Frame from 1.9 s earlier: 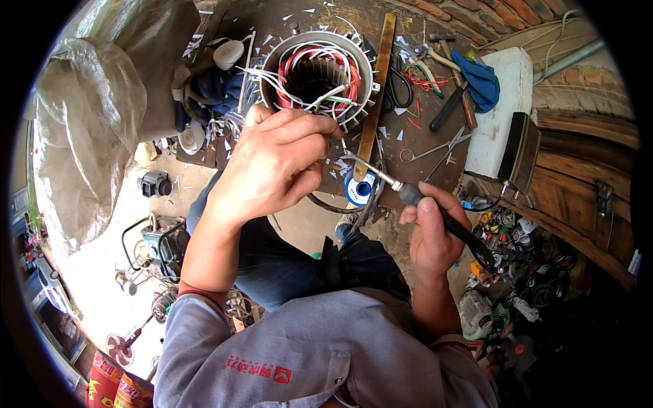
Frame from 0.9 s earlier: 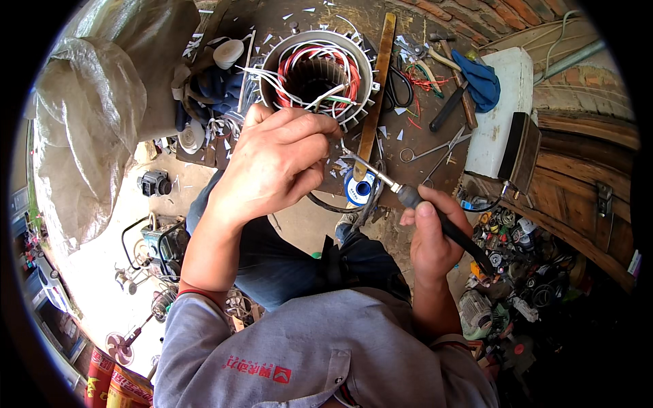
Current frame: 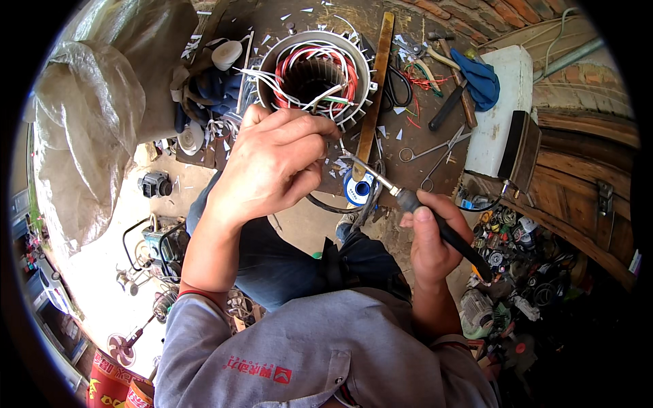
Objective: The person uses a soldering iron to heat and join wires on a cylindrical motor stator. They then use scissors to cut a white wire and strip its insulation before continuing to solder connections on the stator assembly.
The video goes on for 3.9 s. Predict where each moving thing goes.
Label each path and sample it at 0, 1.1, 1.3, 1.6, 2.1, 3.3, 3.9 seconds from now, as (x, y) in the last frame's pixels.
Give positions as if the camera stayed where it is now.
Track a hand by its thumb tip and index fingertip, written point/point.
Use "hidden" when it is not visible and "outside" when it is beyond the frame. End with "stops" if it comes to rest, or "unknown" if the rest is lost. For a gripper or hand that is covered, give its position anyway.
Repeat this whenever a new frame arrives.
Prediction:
black-handled soldering iron: (414, 206) (415, 207) (414, 206) (412, 207) (412, 208) (413, 205) (429, 214)
right hand: (417, 211)/(420, 193) (419, 214)/(421, 196) (416, 213)/(420, 194) (415, 212)/(418, 195) (414, 213)/(417, 195) (414, 211)/(417, 193) (433, 221)/(433, 202)

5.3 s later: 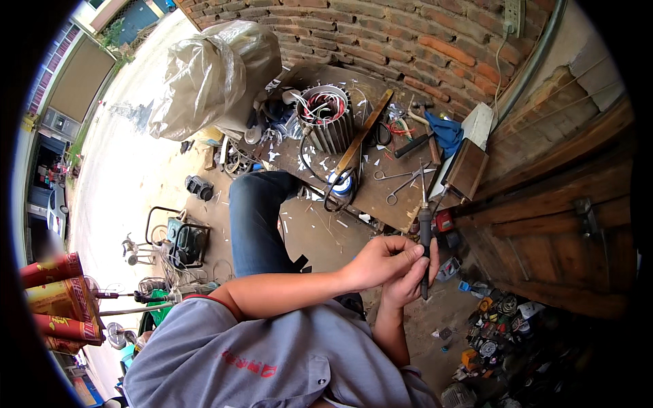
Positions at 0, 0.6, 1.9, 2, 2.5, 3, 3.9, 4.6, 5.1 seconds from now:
black-handled soldering iron: (424, 226) (443, 241) (349, 182) (349, 180) (350, 174) (350, 174) hidden (348, 173) (349, 171)
left hand: (420, 253)/(418, 259) (444, 257)/(430, 270) (326, 124)/(330, 119) stops
right hand: (424, 260)/(429, 238) (434, 273)/(451, 253) (353, 194)/(359, 190) (353, 190)/(358, 186) (352, 182)/(358, 179) (351, 182)/(357, 179) unknown

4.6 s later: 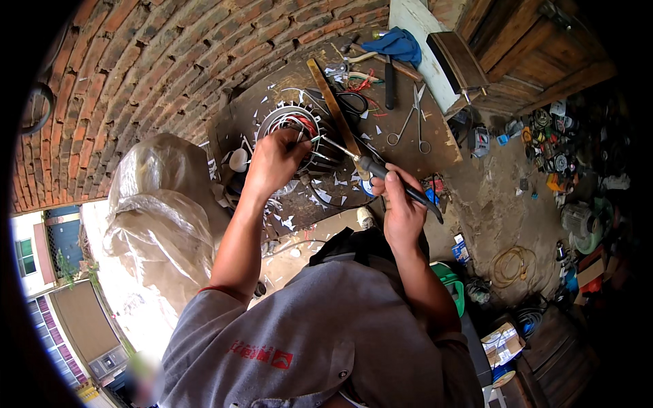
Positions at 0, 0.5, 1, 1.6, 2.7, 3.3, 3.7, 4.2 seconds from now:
black-handled soldering iron: (379, 171) (377, 168) (377, 167) (378, 172) (385, 195) (376, 178) (374, 174) (370, 176)
left hand: (305, 145)/(299, 147) (303, 145)/(295, 147) (305, 144)/(298, 146) (303, 143)/(297, 148) (275, 147)/(278, 147) (279, 154)/(280, 149) stops
right hand: (391, 176)/(387, 166) (393, 173)/(387, 164) (393, 171)/(386, 164) (389, 177)/(388, 168) (385, 215)/(396, 196) (381, 187)/(382, 173) (379, 183)/(379, 170) (375, 184)/(376, 170)

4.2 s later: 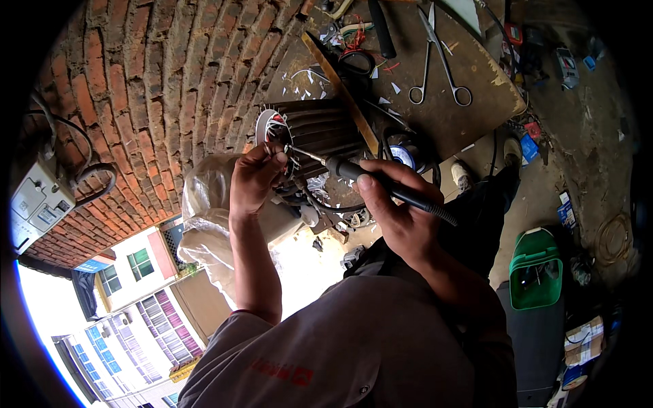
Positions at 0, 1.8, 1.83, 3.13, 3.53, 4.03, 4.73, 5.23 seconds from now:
black-handled soldering iron: (354, 172) (352, 177) (352, 177) (403, 185) (566, 116) outside outside outside
left hand: (282, 154)/(283, 151) (284, 154)/(285, 149) (284, 154)/(285, 149) (283, 151)/(285, 149) (249, 177)/(243, 164) outside/(541, 27) outside outside/(432, 18)
right hand: (364, 182)/(365, 162) (359, 185)/(362, 166) (358, 186)/(361, 166) (424, 193)/(429, 169) (589, 146)/(584, 134) unknown

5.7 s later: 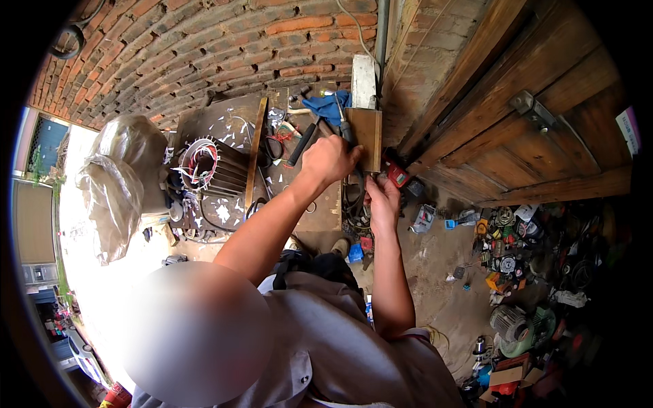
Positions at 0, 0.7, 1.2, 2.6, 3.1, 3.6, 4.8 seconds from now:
long white wire sleeve: hidden hidden hidden (184, 176) (184, 176) hidden (195, 169)
left hand: (362, 150)/(339, 158) (335, 164)/(311, 174) (308, 225)/(291, 226) (317, 371)/(318, 355) (239, 315)/(235, 300) (270, 322)/(273, 319) (203, 190)/(202, 187)
right hand: (369, 175)/(366, 182) (379, 173)/(385, 179) (420, 164)/(429, 156) (260, 252)/(265, 245) (331, 257)/(335, 256) (316, 259)/(319, 255) (340, 263)/(344, 259)

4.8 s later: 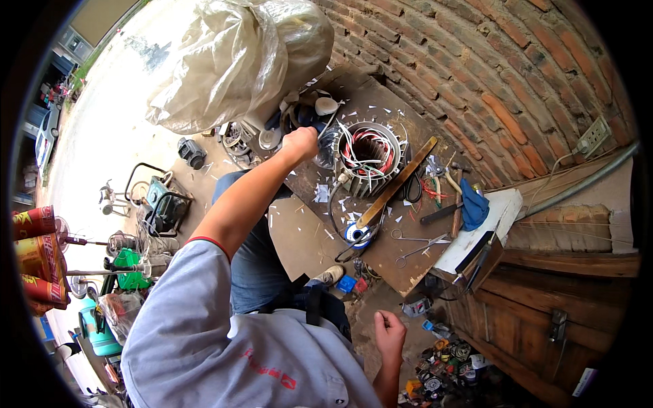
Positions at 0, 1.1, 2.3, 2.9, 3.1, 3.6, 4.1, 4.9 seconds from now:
long white wire sleeve: (328, 124) (381, 171) (390, 170) (389, 177) (389, 183) (404, 128) (379, 85) (421, 200)
black-handled scissors: (412, 186) (412, 186) (412, 186) (412, 186) (412, 186) (412, 186) (416, 184) (393, 263)
left hand: (310, 145)/(309, 140) (342, 184)/(341, 178) (371, 174)/(377, 169) (378, 185)/(385, 172) (378, 191)/(380, 182) (356, 146)/(359, 156) (335, 118)/(342, 126) (375, 206)/(372, 209)
right hand: (377, 314)/(380, 311) (374, 208)/(389, 182) (403, 177)/(412, 175) (400, 186)/(403, 182) (395, 192)/(399, 187) (427, 196)/(433, 194) (412, 195)/(423, 180) (376, 271)/(380, 253)

